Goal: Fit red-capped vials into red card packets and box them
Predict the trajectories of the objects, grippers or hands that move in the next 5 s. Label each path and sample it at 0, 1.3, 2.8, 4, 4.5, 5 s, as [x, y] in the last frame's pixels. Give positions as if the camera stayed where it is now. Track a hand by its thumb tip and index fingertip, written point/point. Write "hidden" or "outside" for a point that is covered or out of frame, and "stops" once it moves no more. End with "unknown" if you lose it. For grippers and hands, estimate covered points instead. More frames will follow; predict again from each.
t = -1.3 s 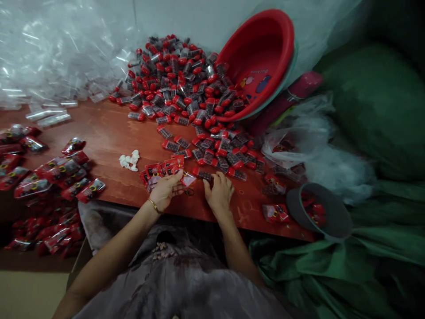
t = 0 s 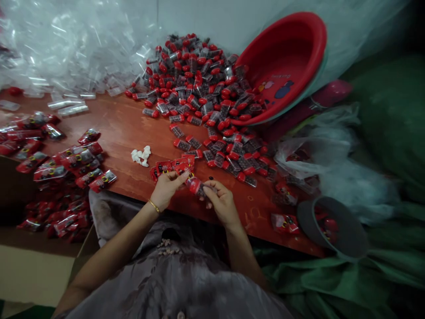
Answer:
red card packet: [190, 180] [182, 171] hidden hidden hidden hidden
red-capped vial: [199, 188] [185, 176] hidden hidden hidden hidden
red card packet: hidden hidden [179, 166] [188, 174] [186, 172] [181, 168]
red-capped vial: [195, 154] [195, 154] [195, 154] [203, 191] [199, 185] [189, 180]
left hand: [191, 173]/[189, 176] [190, 178]/[189, 186] [182, 164]/[181, 169] [189, 169]/[185, 175] [197, 177]/[191, 176] [189, 170]/[187, 180]
right hand: [204, 187]/[202, 187] [188, 184]/[190, 185] [184, 167]/[183, 175] [208, 195]/[207, 190] [202, 187]/[200, 186] [194, 185]/[192, 183]

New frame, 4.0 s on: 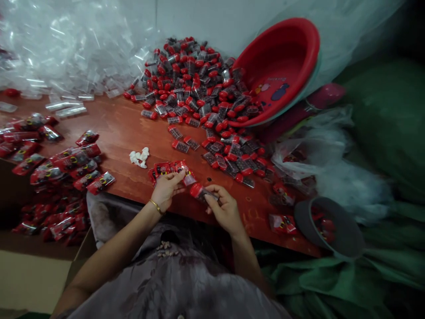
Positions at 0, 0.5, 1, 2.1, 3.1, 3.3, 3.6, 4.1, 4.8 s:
red card packet: [187, 175] [185, 174] [179, 170] hidden hidden hidden hidden hidden hidden
red-capped vial: [202, 192] [198, 187] [187, 181] hidden hidden hidden hidden hidden hidden
red card packet: hidden hidden hidden [169, 171] [186, 181] [183, 181] [183, 178] [188, 182] [188, 177]
red-capped vial: hidden hidden hidden [209, 178] [210, 185] [210, 185] [208, 180] [203, 197] [201, 189]
left hand: [188, 170]/[184, 176] [195, 179]/[190, 177] [187, 172]/[186, 181] [172, 170]/[170, 163] [187, 179]/[185, 181] [185, 180]/[180, 181] [183, 174]/[177, 178] [189, 176]/[184, 181] [198, 181]/[195, 183]
right hand: [206, 196]/[205, 192] [201, 189]/[199, 187] [193, 186]/[190, 184] [211, 185]/[210, 176] [192, 179]/[189, 186] [188, 182]/[183, 185] [208, 184]/[214, 179] [201, 201]/[201, 199] [198, 189]/[196, 189]

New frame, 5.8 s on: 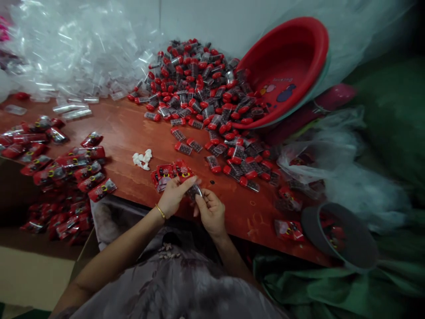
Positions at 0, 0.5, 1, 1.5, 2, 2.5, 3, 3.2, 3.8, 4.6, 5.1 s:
red card packet: [187, 178] [191, 172] [189, 177] [194, 173] [204, 180] [210, 188] [208, 187] [208, 187] [209, 186] [204, 176] [201, 169]
red-capped vial: [194, 190] [197, 185] [197, 190] [200, 184] [211, 185] [212, 190] [211, 189] [211, 189] [212, 190] [205, 192] [206, 191]
left hand: [197, 176]/[197, 180] [195, 177]/[197, 187] [201, 177]/[201, 182] [198, 179]/[199, 188] [208, 191]/[210, 188] [204, 196]/[210, 183] [206, 193]/[210, 187] [203, 193]/[207, 189] [210, 192]/[212, 185] [203, 172]/[195, 186] [199, 162]/[201, 172]
right hand: [198, 194]/[196, 195] [201, 192]/[198, 194] [197, 195]/[195, 197] [201, 193]/[199, 196] [210, 191]/[212, 180] [208, 194]/[206, 193] [207, 193]/[206, 193] [205, 195]/[205, 191] [204, 193]/[204, 190] [200, 195]/[202, 199] [202, 192]/[205, 194]

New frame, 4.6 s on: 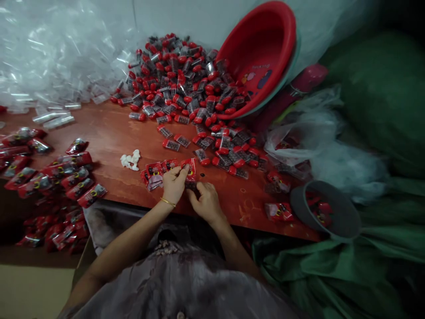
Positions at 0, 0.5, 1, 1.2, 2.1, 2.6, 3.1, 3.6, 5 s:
red card packet: [190, 170] [186, 165] [194, 185] [195, 184] [185, 183] [188, 184] [188, 185] [189, 186] [87, 185]
red-capped vial: [193, 185] [194, 185] [204, 183] [205, 183] [206, 181] [210, 188] [202, 194] [200, 191] [90, 184]
bunch of packaged vials: [60, 175] [60, 175] [60, 175] [60, 175] [60, 175] [60, 175] [60, 175] [60, 175] [48, 186]
left hand: [188, 166]/[183, 181] [182, 157]/[186, 167] [198, 182]/[188, 189] [200, 186]/[195, 186] [182, 174]/[181, 182] [186, 175]/[185, 183] [183, 178]/[180, 189] [194, 183]/[189, 181] [40, 199]/[1, 205]
right hand: [190, 189]/[192, 193] [192, 186]/[194, 188] [208, 178]/[210, 168] [204, 180]/[199, 180] [207, 186]/[208, 181] [207, 193]/[207, 187] [200, 196]/[199, 195] [195, 193]/[195, 188] [176, 195]/[174, 191]

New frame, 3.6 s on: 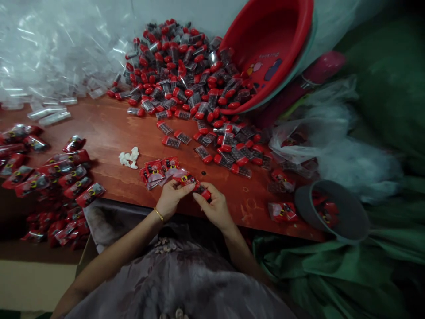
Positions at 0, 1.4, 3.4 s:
red card packet: [189, 183] [87, 183] [87, 183]
red-capped vial: [201, 190] [90, 182] [90, 182]
bunch of packaged vials: [58, 174] [43, 186] [60, 226]
left hand: [195, 183]/[189, 181] [37, 199]/outside [89, 230]/[90, 226]
right hand: [195, 194]/[196, 187] [176, 194]/[174, 190] [160, 221]/[161, 218]

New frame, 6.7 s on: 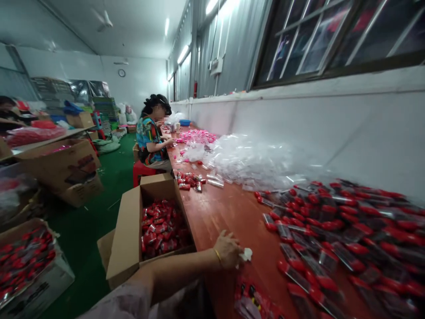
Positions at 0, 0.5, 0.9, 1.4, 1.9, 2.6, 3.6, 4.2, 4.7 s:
red card packet: hidden hidden [281, 316] [281, 316] [281, 316] outside outside outside outside
left hand: [245, 262]/[240, 256] [257, 269]/[260, 259] [257, 293]/[264, 289] [257, 291]/[258, 292] [265, 285]/[265, 283] outside outside outside outside

